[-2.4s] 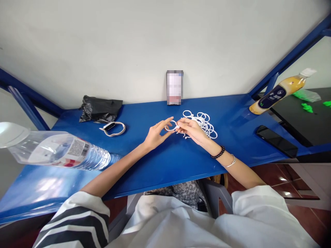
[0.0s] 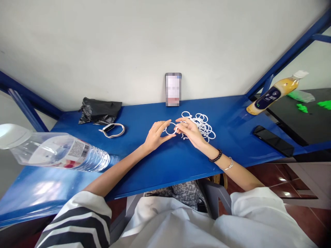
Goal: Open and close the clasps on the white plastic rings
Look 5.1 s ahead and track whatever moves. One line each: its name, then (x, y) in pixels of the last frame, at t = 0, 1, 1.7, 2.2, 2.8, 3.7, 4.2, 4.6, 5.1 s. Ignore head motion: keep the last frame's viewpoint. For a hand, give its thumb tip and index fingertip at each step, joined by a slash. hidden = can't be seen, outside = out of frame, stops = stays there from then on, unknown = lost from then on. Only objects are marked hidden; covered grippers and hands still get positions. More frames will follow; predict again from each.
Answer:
white plastic ring: (171, 129) (171, 130) (162, 127) hidden hidden hidden hidden hidden hidden
white plastic ring: (186, 114) (186, 114) (186, 114) (186, 110) (169, 128) (169, 127) (169, 129) (170, 131) (163, 127)
left hand: (174, 135)/(172, 120) (176, 134)/(172, 125) (166, 126)/(163, 120) (166, 127)/(166, 119) (173, 133)/(170, 122) (167, 127)/(169, 119) (176, 134)/(172, 122) (177, 136)/(172, 127) (167, 128)/(165, 121)
right hand: (176, 125)/(176, 123) (178, 126)/(175, 127) (190, 115)/(186, 117) (191, 113)/(185, 110) (177, 128)/(171, 120) (175, 129)/(172, 125) (176, 127)/(175, 126) (175, 129)/(175, 130) (183, 122)/(179, 117)

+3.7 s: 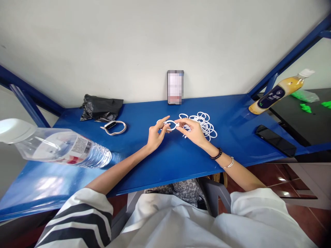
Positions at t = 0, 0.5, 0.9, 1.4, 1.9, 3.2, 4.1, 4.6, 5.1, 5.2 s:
white plastic ring: (184, 116) (184, 116) (184, 116) (184, 116) (184, 121) (171, 126) (171, 126) (173, 129) (165, 125) (165, 125)
left hand: (169, 125)/(171, 117) (177, 132)/(173, 120) (179, 134)/(173, 125) (168, 126)/(166, 119) (170, 128)/(168, 119) (170, 126)/(171, 124) (175, 131)/(173, 123) (176, 132)/(173, 126) (168, 126)/(164, 119) (167, 126)/(163, 118)
right hand: (176, 127)/(174, 123) (178, 125)/(176, 123) (177, 127)/(177, 128) (185, 120)/(181, 115) (184, 121)/(179, 119) (177, 126)/(175, 123) (179, 125)/(176, 125) (179, 126)/(178, 128) (185, 120)/(183, 120) (185, 123)/(182, 123)

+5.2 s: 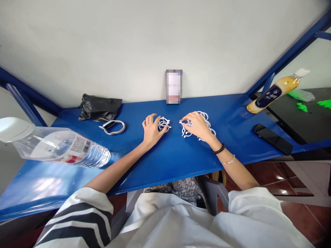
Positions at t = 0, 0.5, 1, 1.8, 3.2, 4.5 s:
white plastic ring: hidden (184, 124) (184, 123) (174, 126) (170, 126) (163, 123)
left hand: (166, 125)/(162, 118) (166, 126)/(166, 118) (172, 130)/(173, 125) (171, 131)/(173, 130) (174, 132)/(170, 120) (166, 124)/(162, 117)
right hand: (183, 123)/(181, 122) (184, 127)/(182, 129) (184, 121)/(185, 122) (176, 125)/(177, 128) (176, 125)/(174, 123) (181, 137)/(177, 135)

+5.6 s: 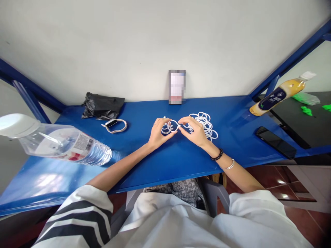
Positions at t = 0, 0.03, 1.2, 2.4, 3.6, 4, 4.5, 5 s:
white plastic ring: (173, 126) (173, 126) (173, 127) (167, 124) hidden hidden hidden hidden
left hand: (177, 131)/(172, 121) (177, 131)/(172, 121) (178, 134)/(173, 123) (171, 126)/(167, 116) (176, 132)/(173, 120) (176, 132)/(173, 121) (175, 131)/(174, 121) (179, 128)/(177, 119)
right hand: (179, 127)/(177, 125) (179, 127)/(177, 125) (180, 125)/(177, 125) (182, 126)/(176, 123) (181, 123)/(178, 121) (180, 124)/(177, 122) (180, 124)/(177, 123) (183, 121)/(182, 120)

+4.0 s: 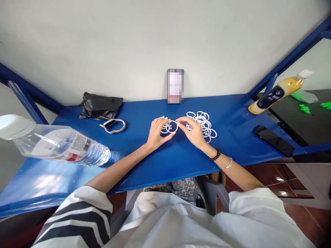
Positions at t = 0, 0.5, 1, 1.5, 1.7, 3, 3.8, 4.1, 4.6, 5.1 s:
white plastic ring: hidden hidden hidden hidden hidden (197, 117) (181, 133) (176, 132) (177, 134) (177, 127)
left hand: (175, 131)/(172, 120) (174, 130)/(172, 120) (177, 127)/(176, 118) (179, 127)/(178, 120) (178, 126)/(177, 120) (172, 126)/(173, 119) (178, 130)/(178, 131) (176, 128)/(177, 132) (178, 132)/(181, 129) (180, 133)/(180, 120)
right hand: (179, 124)/(176, 122) (179, 124)/(176, 122) (182, 120)/(180, 119) (183, 121)/(182, 121) (183, 121)/(181, 122) (195, 118)/(189, 114) (185, 128)/(179, 125) (197, 119)/(189, 116) (181, 131)/(176, 129) (182, 127)/(180, 125)

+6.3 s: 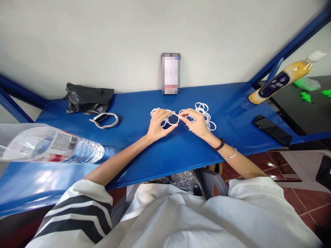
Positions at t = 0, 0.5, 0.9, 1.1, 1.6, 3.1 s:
white plastic ring: (173, 119) (162, 115) hidden hidden hidden hidden
white plastic ring: (184, 113) (184, 113) (183, 113) (179, 112) (175, 116) (174, 120)
left hand: (178, 124)/(175, 114) (165, 114)/(160, 104) (167, 116)/(168, 109) (172, 119)/(174, 110) (175, 121)/(173, 121) (177, 124)/(174, 115)

